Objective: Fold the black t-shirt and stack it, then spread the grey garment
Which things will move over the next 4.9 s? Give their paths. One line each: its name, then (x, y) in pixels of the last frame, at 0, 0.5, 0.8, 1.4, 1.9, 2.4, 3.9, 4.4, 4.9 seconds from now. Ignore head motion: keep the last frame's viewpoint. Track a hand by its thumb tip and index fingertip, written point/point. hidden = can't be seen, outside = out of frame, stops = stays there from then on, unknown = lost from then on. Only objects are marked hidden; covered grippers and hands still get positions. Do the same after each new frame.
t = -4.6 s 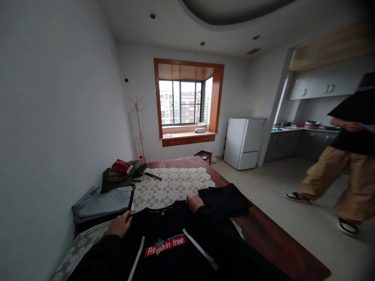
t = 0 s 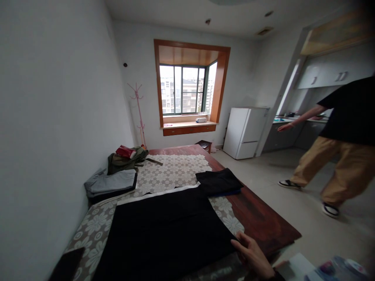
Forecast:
black t-shirt: (164, 238) (165, 236) (165, 233) (161, 214) (162, 217) (163, 215) (157, 218) (157, 218) (158, 215)
right hand: (230, 237)/(239, 246) (236, 249)/(231, 239) (239, 236)/(238, 236) (200, 188)/(198, 187) (165, 209)/(163, 198) (189, 200)/(189, 190) (191, 201)/(190, 192) (191, 201)/(190, 192) (192, 201)/(189, 195)

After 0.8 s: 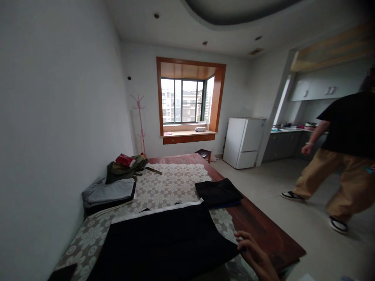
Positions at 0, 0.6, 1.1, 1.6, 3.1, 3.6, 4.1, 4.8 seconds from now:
black t-shirt: (163, 246) (159, 225) (160, 228) (161, 227) (154, 230) (155, 230) (156, 226) (159, 223)
right hand: (240, 250)/(238, 250) (200, 198)/(197, 196) (163, 221)/(162, 209) (188, 211)/(188, 200) (191, 212)/(189, 203) (191, 212)/(189, 202) (191, 211)/(189, 205) (211, 198)/(192, 199)

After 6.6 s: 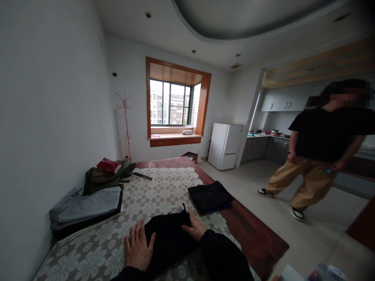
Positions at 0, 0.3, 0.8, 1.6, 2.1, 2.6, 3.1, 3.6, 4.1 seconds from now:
black t-shirt: (168, 238) (171, 238) (173, 227) (208, 194) (207, 195) (210, 192) (214, 194) (221, 193) (221, 193)
grey garment: (87, 206) (87, 206) (87, 206) (87, 206) (87, 206) (87, 206) (86, 204) (155, 230) (162, 237)
left hand: (151, 236)/(142, 221) (148, 231)/(143, 219) (149, 226)/(143, 217) (151, 226)/(146, 220) (152, 226)/(148, 221) (131, 211)/(132, 206) (112, 196)/(111, 199) (159, 232)/(157, 217) (161, 258)/(165, 256)
right hand: (182, 227)/(183, 215) (184, 225)/(185, 217) (186, 214)/(186, 194) (215, 185)/(213, 178) (220, 188)/(217, 179) (202, 195)/(202, 187) (203, 194)/(203, 186) (168, 245)/(168, 222) (180, 239)/(178, 234)

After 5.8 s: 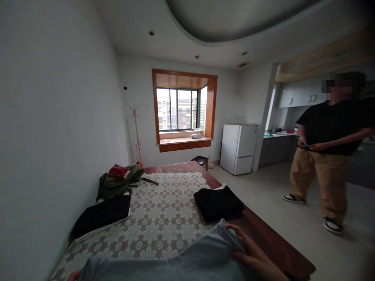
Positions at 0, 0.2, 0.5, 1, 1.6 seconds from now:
grey garment: (173, 264) (156, 243) (152, 231) (150, 232) (152, 235)
right hand: (236, 256)/(227, 227) (221, 212)/(216, 192) (203, 209)/(197, 198) (192, 204)/(190, 203) (210, 227)/(210, 230)

